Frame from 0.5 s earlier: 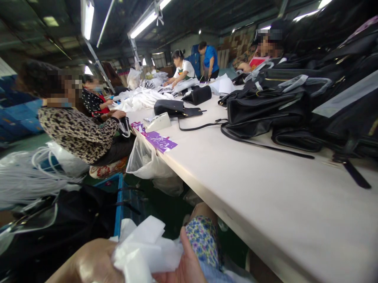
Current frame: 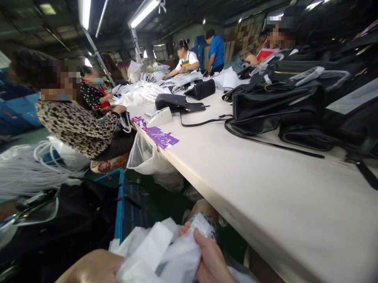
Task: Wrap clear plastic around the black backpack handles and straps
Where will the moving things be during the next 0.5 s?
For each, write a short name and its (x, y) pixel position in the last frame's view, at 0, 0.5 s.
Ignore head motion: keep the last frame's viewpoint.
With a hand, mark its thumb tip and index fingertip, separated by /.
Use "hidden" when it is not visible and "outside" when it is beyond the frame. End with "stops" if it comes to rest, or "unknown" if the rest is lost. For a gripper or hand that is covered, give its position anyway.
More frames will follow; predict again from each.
right hand: (190, 225)/(188, 224) (229, 199)/(228, 205)

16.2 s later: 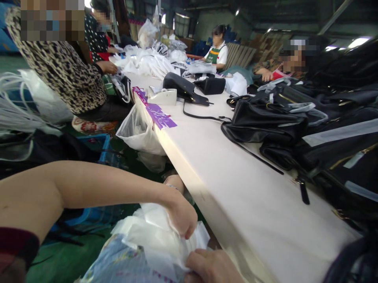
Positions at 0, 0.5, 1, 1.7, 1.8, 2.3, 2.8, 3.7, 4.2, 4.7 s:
bundle of translucent white plastic strips: (161, 240) (165, 236) (168, 243) (165, 223) (165, 222) (169, 228) (165, 226) (173, 229) (177, 231) (172, 235)
left hand: (191, 237)/(187, 227) (188, 196)/(182, 187) (190, 237)/(182, 243) (196, 272)/(198, 263) (199, 261)/(196, 265) (189, 244)/(188, 240) (188, 246)/(185, 236) unknown

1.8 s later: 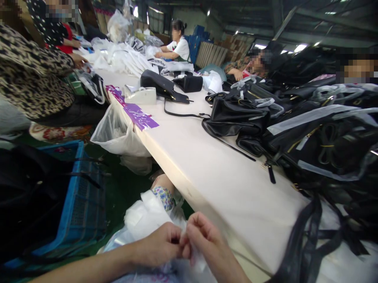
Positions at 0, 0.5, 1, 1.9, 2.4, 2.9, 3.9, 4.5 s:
bundle of translucent white plastic strips: (154, 228) (159, 233) (154, 231) (163, 233) (167, 234) (162, 240) (157, 236) (147, 224)
left hand: (190, 259)/(188, 263) (180, 245)/(179, 241) (179, 246)/(176, 237) unknown
right hand: (194, 222)/(192, 230) (200, 230)/(194, 240) (181, 242)/(184, 253) unknown

